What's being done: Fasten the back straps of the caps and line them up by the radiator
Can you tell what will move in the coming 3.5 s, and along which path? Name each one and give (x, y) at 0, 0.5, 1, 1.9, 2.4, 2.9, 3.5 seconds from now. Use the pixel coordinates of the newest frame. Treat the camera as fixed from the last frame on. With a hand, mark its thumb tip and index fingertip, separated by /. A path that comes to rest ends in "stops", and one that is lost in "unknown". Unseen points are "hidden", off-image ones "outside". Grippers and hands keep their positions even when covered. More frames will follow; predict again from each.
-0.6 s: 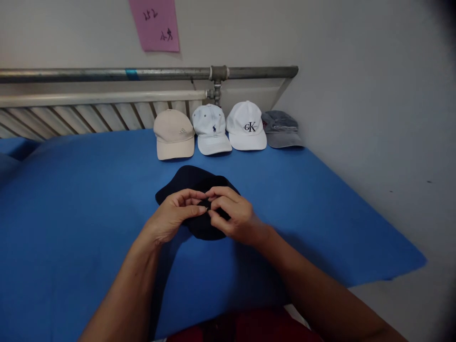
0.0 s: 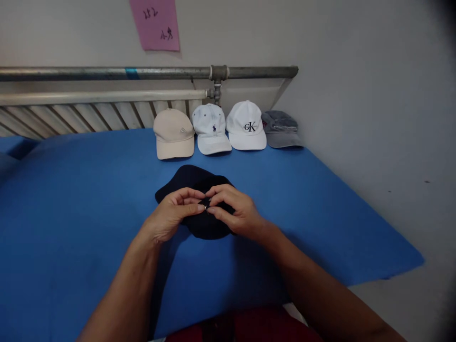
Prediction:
dark navy baseball cap: (198, 198) (199, 198) (199, 200) (204, 196) (205, 198) (206, 201) (208, 204)
left hand: (205, 207)/(203, 195) (205, 209)/(205, 197) (204, 213)/(205, 202) (214, 215)/(209, 221) (214, 215)/(211, 222) (197, 217)/(195, 224) (186, 221)/(183, 227)
right hand: (211, 208)/(210, 210) (215, 208)/(207, 200) (211, 212)/(209, 205) (220, 204)/(220, 199) (222, 208)/(223, 202) (234, 205)/(226, 198) (238, 209)/(233, 212)

